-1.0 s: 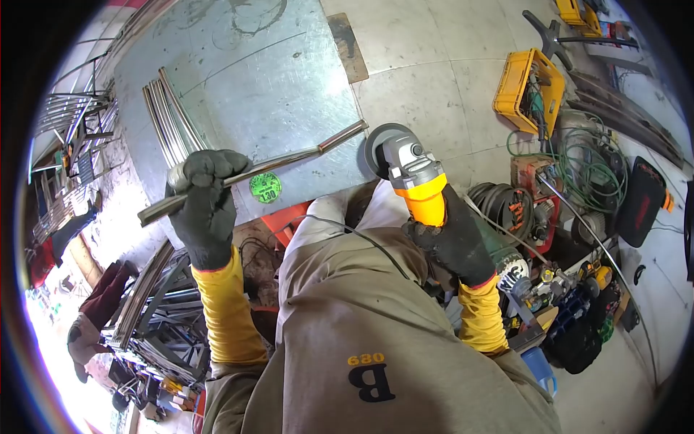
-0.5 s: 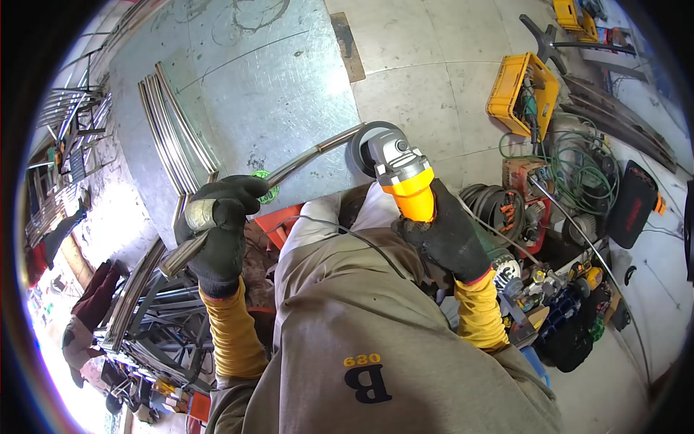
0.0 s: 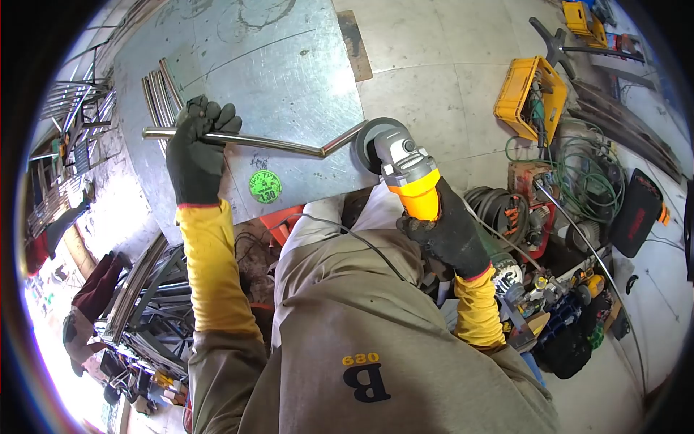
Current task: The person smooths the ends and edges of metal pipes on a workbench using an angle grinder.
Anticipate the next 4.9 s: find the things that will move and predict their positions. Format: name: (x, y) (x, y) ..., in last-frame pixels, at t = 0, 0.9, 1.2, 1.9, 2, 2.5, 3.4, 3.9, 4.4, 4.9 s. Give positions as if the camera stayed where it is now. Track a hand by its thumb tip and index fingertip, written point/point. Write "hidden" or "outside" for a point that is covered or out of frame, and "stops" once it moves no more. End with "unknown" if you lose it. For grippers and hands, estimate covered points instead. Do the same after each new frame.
yellow and silver angle grinder: (408, 170) (413, 176) (404, 171) (413, 177) (422, 177) (445, 181) (457, 149) (418, 170) (389, 190) (379, 192)
bent steel pipe: (266, 143) (269, 137) (270, 135) (271, 132) (273, 131) (285, 130) (318, 225) (305, 236) stops
left hand: (190, 114)/(200, 106) (208, 97)/(212, 91) (208, 97)/(214, 89) (207, 87)/(219, 82) (213, 85)/(220, 86) (289, 140)/(306, 111) (339, 221)/(336, 204) (324, 221)/(319, 212) (323, 223)/(323, 221) (324, 224)/(325, 222)
right hand: (403, 221)/(416, 186) (407, 225)/(418, 187) (402, 223)/(411, 183) (408, 224)/(418, 187) (418, 224)/(427, 189) (437, 221)/(443, 193) (468, 197)/(464, 164) (445, 220)/(436, 178) (421, 236)/(408, 191) (413, 240)/(403, 191)

